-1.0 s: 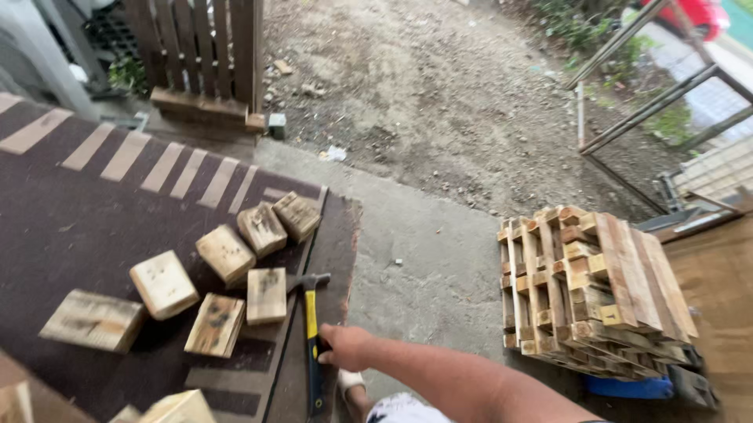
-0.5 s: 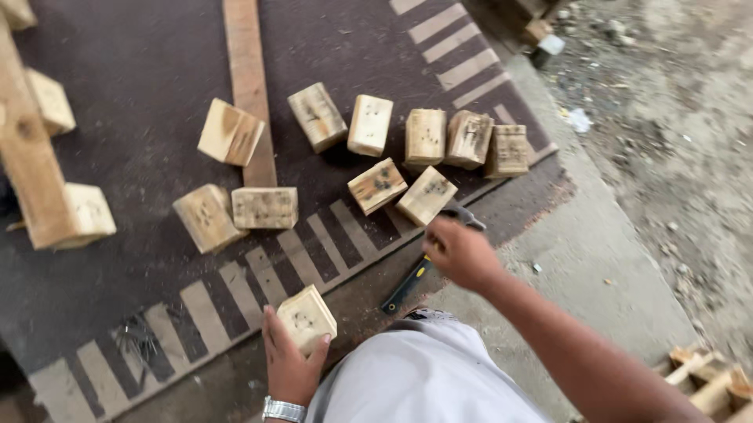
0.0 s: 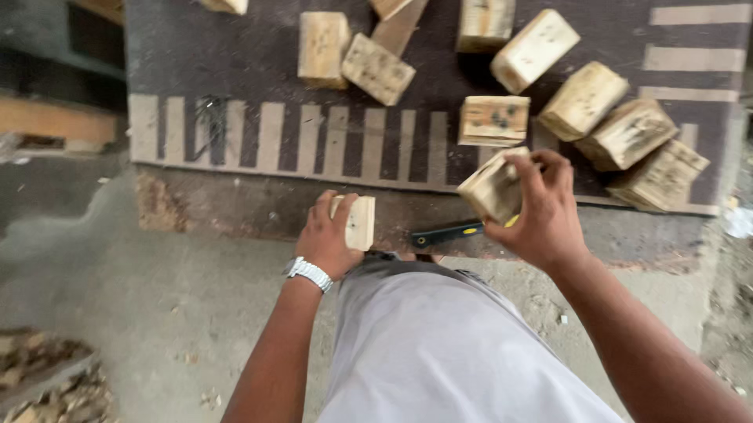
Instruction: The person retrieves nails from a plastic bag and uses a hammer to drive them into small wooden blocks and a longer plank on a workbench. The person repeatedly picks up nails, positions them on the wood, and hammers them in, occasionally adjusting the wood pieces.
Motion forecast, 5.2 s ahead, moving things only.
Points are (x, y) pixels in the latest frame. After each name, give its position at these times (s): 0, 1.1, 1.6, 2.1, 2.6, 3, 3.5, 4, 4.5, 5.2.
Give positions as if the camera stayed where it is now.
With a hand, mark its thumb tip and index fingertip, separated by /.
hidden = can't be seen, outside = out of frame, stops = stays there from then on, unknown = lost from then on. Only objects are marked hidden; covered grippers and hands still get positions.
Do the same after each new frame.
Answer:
claw hammer with yellow and black handle: (499, 224) (499, 224) (499, 224) (499, 224) (499, 224) (499, 224) (499, 224) (499, 224) (502, 229) (571, 306)
pale wooden block with chipped edge: (354, 222) (350, 224) (319, 220) (303, 217) (299, 217) (300, 218) (300, 219) (270, 204) (258, 212) (258, 212)
wooden block with dark nail stains: (497, 186) (380, 229) (346, 222) (346, 222) (346, 222) (346, 222) (346, 222) (346, 222) (337, 215) hidden
light cream wooden block with small nail holes: (535, 49) (535, 49) (535, 49) (530, 68) (383, 218) (376, 225) (374, 232) (385, 229) (397, 232) (406, 237)
left hand: (358, 250)/(351, 193) (367, 261)/(368, 197) (338, 256)/(332, 193) (320, 253)/(316, 192) (314, 251)/(316, 191) (314, 255)/(317, 192) (314, 257)/(320, 192) (265, 245)/(295, 197) (374, 268)/(387, 213) (390, 244)/(429, 220)
right hand: (486, 225)/(503, 157) (404, 265)/(378, 209) (520, 151)/(539, 85) (506, 86)/(551, 58) (371, 257)/(404, 202) (371, 258)/(375, 195) (353, 274)/(375, 204) (364, 270)/(402, 207) (462, 237)/(489, 231) (554, 331)/(565, 305)

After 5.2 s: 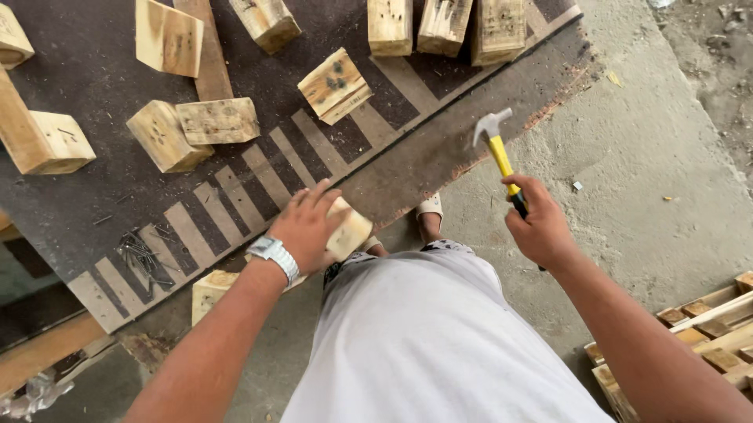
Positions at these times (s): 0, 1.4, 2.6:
claw hammer with yellow and black handle: (509, 181) (503, 154) (500, 151)
light cream wooden block with small nail holes: (346, 229) (404, 179) (404, 179)
left hand: (333, 245)/(347, 202) (328, 267)/(295, 224) (321, 269)/(305, 219)
right hand: (514, 211)/(506, 183) (512, 175)/(506, 139) (508, 170)/(501, 132)

